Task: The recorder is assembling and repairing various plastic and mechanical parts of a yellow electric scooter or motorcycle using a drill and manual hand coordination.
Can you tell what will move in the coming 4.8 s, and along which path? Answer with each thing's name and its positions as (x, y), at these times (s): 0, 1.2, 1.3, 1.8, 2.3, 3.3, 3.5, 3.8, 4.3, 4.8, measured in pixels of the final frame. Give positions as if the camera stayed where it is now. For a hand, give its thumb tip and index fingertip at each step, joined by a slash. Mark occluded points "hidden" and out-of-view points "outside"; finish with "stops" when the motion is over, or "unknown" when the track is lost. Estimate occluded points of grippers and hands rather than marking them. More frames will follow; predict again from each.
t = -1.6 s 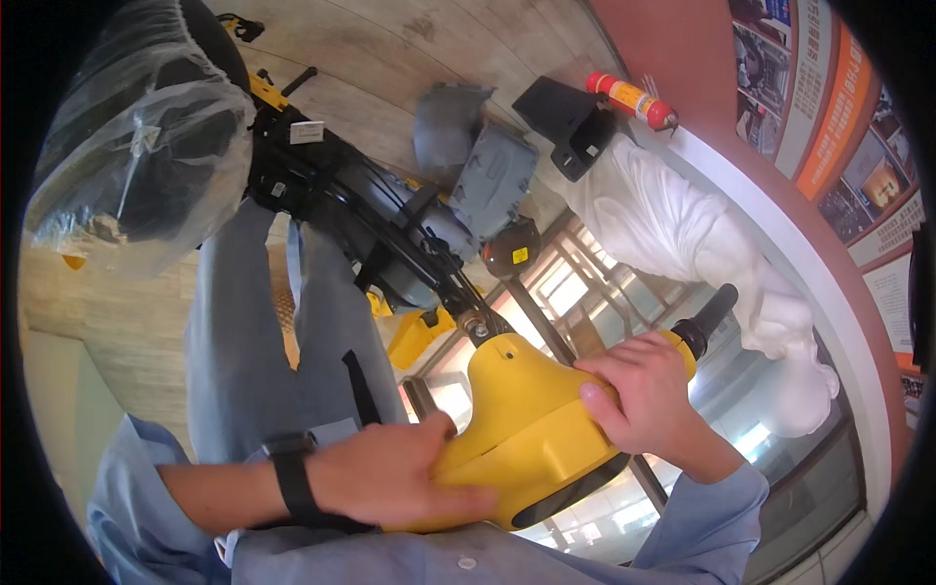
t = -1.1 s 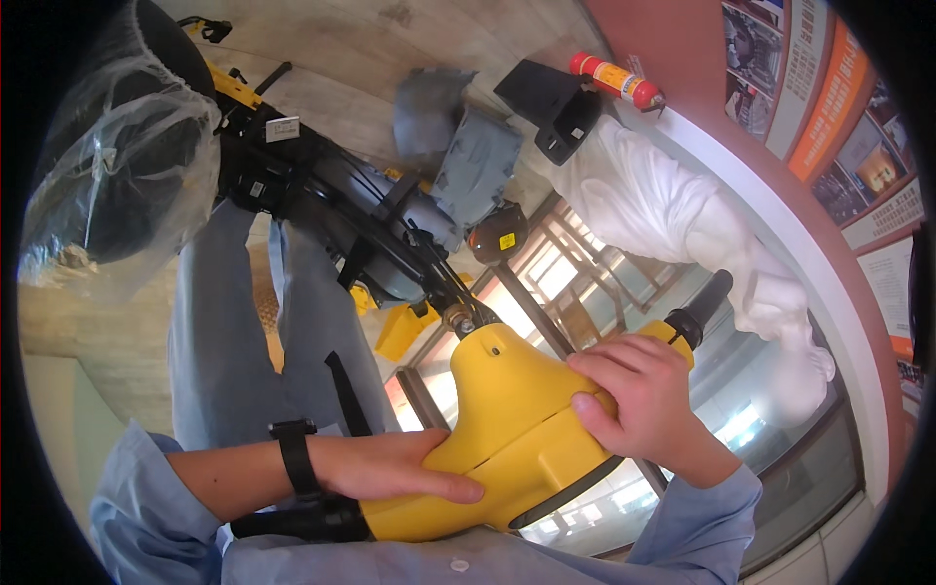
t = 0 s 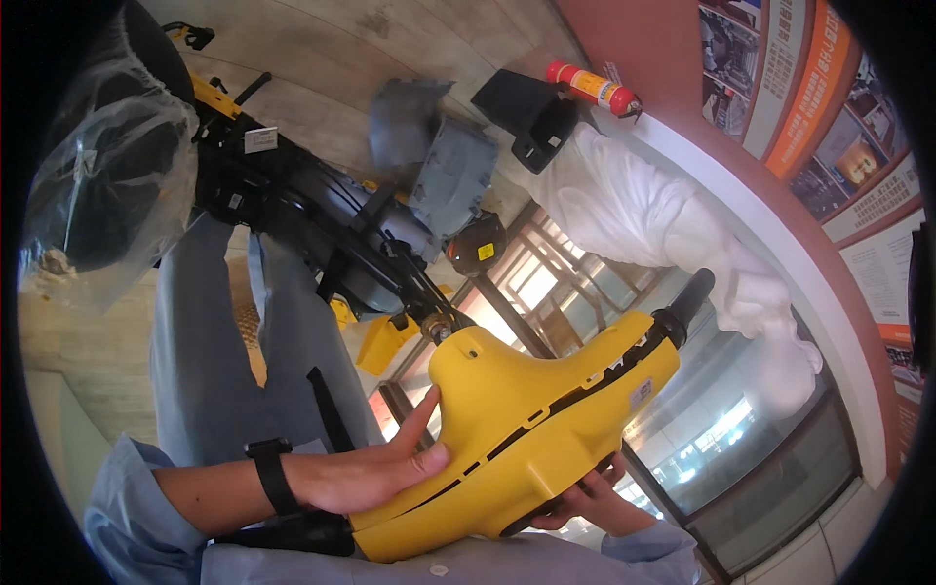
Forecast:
left hand: (456, 461)/(422, 391) (457, 469)/(464, 450) (460, 472)/(465, 452) (459, 444)/(455, 437) (486, 420)/(485, 349) (521, 401)/(460, 347) (524, 415)/(466, 350) (525, 418)/(468, 354) (527, 426)/(474, 355) (526, 424)/(494, 367)
right hand: (519, 523)/(524, 521) (529, 511)/(530, 524) (530, 512)/(531, 525) (533, 522)/(543, 516) (533, 520)/(537, 518) (534, 521)/(536, 524) (536, 519)/(537, 524) (539, 520)/(538, 527) (536, 487)/(537, 521) (534, 516)/(534, 523)

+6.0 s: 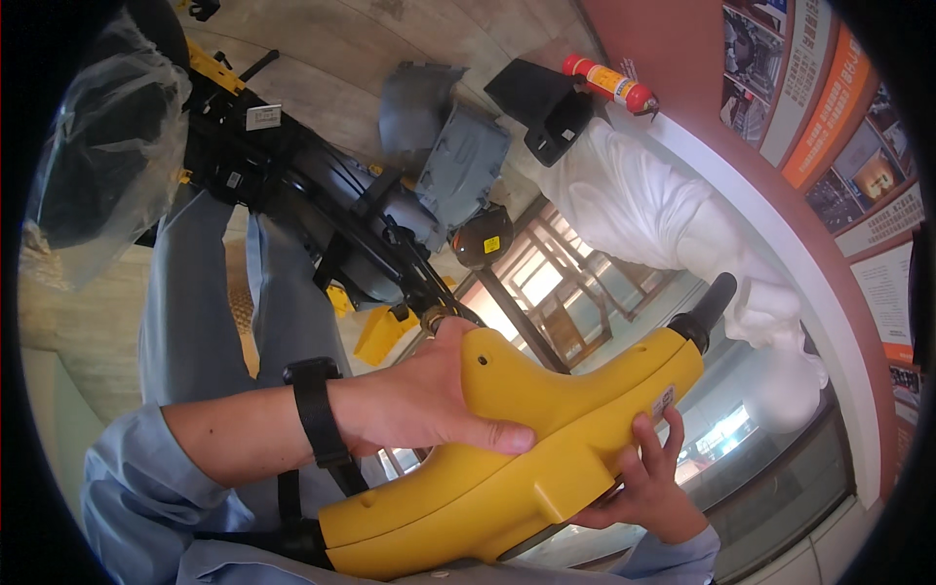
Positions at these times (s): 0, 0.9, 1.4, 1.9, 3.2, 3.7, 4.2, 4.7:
yellow handlebar cover with black oval display: (547, 480) (547, 490) (515, 462) (485, 394) (449, 442) (460, 445) (494, 484) (507, 467)
yellow handlebar cover shell with tapered neck: (509, 404) (499, 400) (489, 389) (393, 395) (474, 371) (471, 373) (471, 376) (477, 395)
left hand: (534, 440)/(503, 359) (528, 427)/(475, 351) (469, 409)/(444, 422) (366, 488)/(380, 398) (354, 423)/(365, 380) (354, 427)/(368, 378) (356, 421)/(361, 389) (381, 403)/(394, 389)
right hand: (560, 513)/(576, 491) (571, 509)/(565, 513) (581, 471)/(580, 463) (532, 438)/(604, 423) (459, 482)/(456, 437) (471, 480)/(466, 438) (507, 489)/(505, 455) (526, 477)/(528, 439)

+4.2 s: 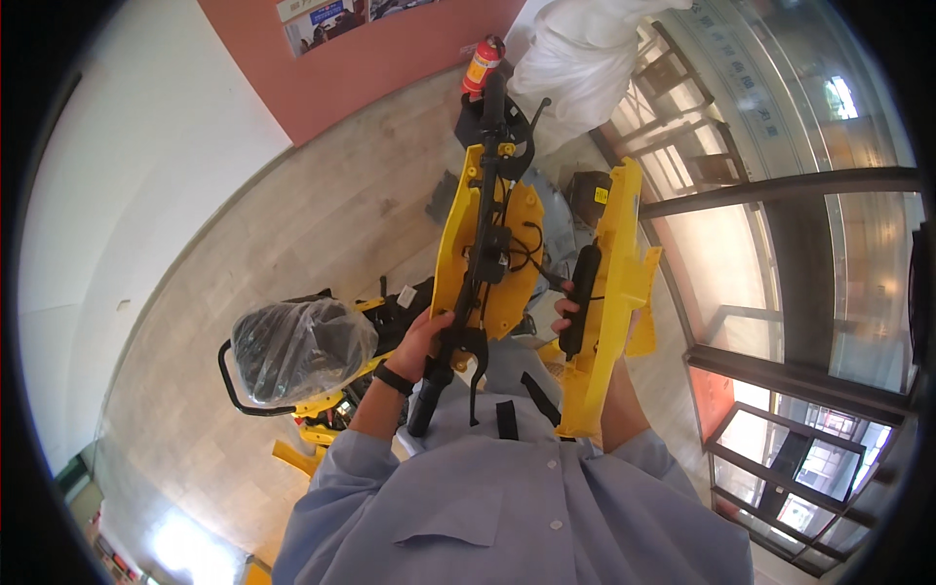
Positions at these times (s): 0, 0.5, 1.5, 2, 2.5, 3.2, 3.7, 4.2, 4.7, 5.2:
yellow handlebar cover with black oval display: (611, 300) (601, 280) (553, 278) (521, 264) (490, 251) (494, 250) (501, 248) (494, 249) (462, 248) (444, 247)
yellow handlebar cover shell with tapered neck: (494, 260) (495, 263) (487, 257) (460, 245) hidden hidden hidden hidden hidden hidden
left hand: (449, 315)/(461, 310) (429, 294)/(465, 296) (451, 289)/(444, 264) (427, 277)/(455, 265) (443, 284)/(459, 261) (461, 289)/(461, 257) (473, 285)/(463, 248) (466, 290)/(464, 257) (428, 286)/(432, 260) (402, 287)/(410, 269)
right hand: (631, 296)/(584, 274) (633, 274)/(582, 252) (598, 291)/(568, 270) (563, 285)/(559, 249) (519, 260)/(567, 233) (534, 224)/(552, 212) (543, 214)/(541, 208) (525, 225)/(528, 220) (485, 238)/(511, 232) (497, 253)/(510, 246)

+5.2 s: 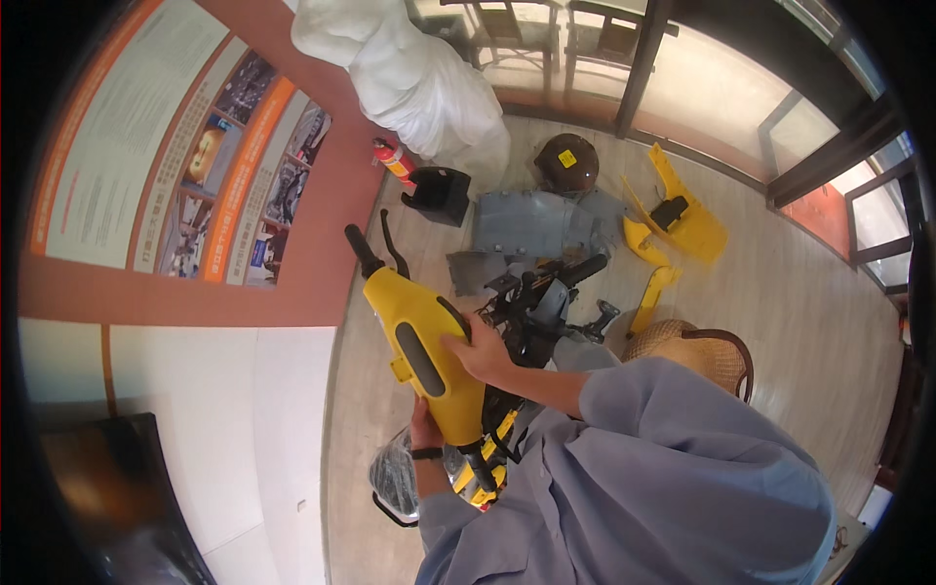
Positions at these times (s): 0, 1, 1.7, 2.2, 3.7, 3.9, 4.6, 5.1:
yellow handlebar cover with black oval display: (424, 355) (430, 363) (439, 354) (446, 348) (452, 328) (449, 331) (454, 336) (454, 338)
left hand: (423, 397)/(429, 377) (420, 408)/(432, 391) (427, 396)/(431, 377) (436, 385)/(438, 369) (440, 370)/(438, 364) (439, 373)/(439, 367) (436, 378)/(443, 378) (447, 382)/(440, 375)
right hand: (447, 340)/(464, 317) (399, 319)/(437, 309) (418, 293)/(434, 281) (393, 317)/(398, 309) (388, 306)/(393, 292) (391, 301)/(391, 293) (386, 298)/(390, 288) (387, 296)/(389, 286)

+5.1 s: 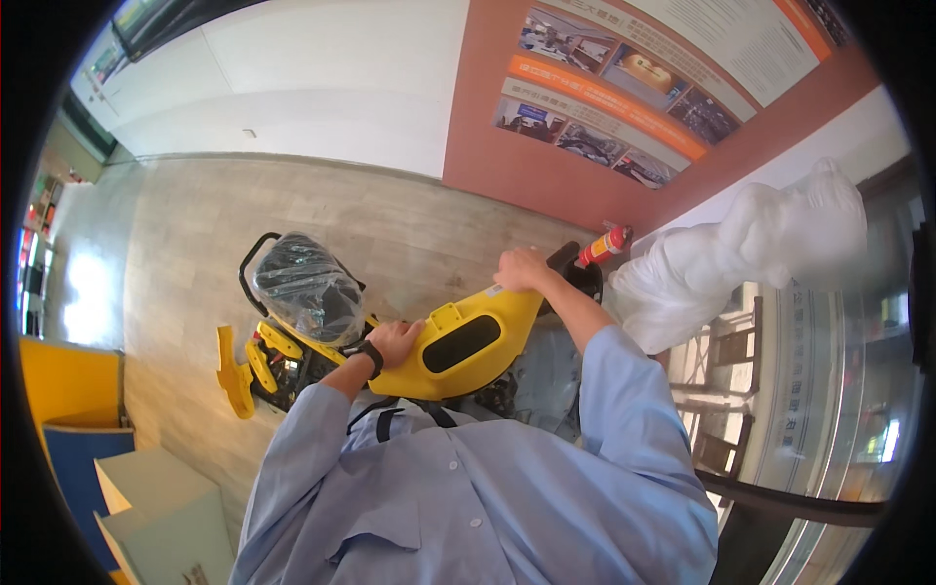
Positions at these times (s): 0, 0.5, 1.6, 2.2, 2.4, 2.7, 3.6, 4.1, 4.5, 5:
yellow handlebar cover with black oval display: (459, 344) (454, 343) (425, 329) (440, 324) (428, 327) (446, 322) (444, 321) (438, 308) (439, 299) (446, 301)
yellow handlebar cover shell with tapered neck: hidden hidden hidden (436, 375) (437, 386) (490, 324) (465, 344) (468, 346) (473, 354) (477, 361)
left hand: (415, 338)/(419, 327) (418, 324)/(398, 339) (378, 324)/(389, 308) (475, 221)/(448, 234) (512, 251)/(495, 258) (516, 250)/(504, 261) (525, 245)/(511, 257) (535, 236)/(523, 247) (538, 229)/(525, 241) (546, 231)/(526, 247)
right hand: (499, 275)/(507, 273) (496, 274)/(505, 270) (495, 299)/(496, 311) (488, 289)/(478, 303) (486, 286)/(477, 300) (462, 326)/(469, 331) (414, 369)/(414, 375) (381, 360)/(409, 360) (382, 350)/(414, 358) (383, 351)/(411, 353)

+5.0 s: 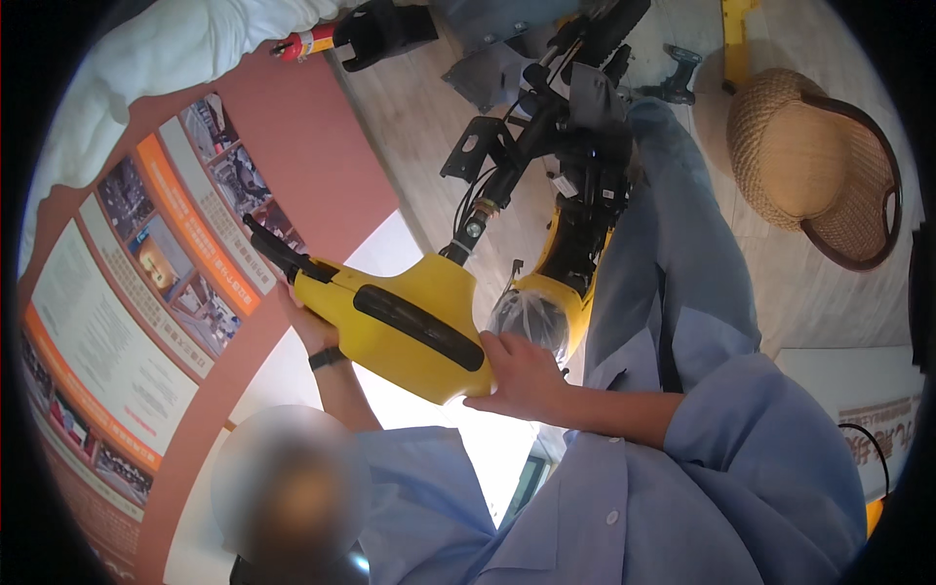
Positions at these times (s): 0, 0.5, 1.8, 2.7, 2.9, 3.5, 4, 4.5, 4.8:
yellow handlebar cover with black oval display: (398, 342) (405, 342) (405, 332) (378, 362) (374, 358) (373, 352) (373, 355) (373, 348) (382, 345)
yellow handlebar cover shell with tapered neck: (431, 291) (434, 288) (419, 267) (426, 320) (429, 328) (426, 323) (424, 308) (436, 307) (426, 285)
left hand: (275, 283)/(308, 261) (293, 305)/(324, 265) (315, 288)/(342, 258) (293, 326)/(326, 285) (290, 326)/(326, 283) (290, 322)/(327, 279) (292, 315)/(325, 277) (289, 323)/(322, 276) (295, 316)/(329, 272)
right hand: (476, 398)/(484, 336) (477, 401)/(489, 340) (370, 313)/(400, 282) (419, 362)/(431, 319) (415, 373)/(426, 322) (422, 336)/(419, 307) (434, 327)/(422, 306) (451, 326)/(420, 312) (458, 320)/(431, 313)

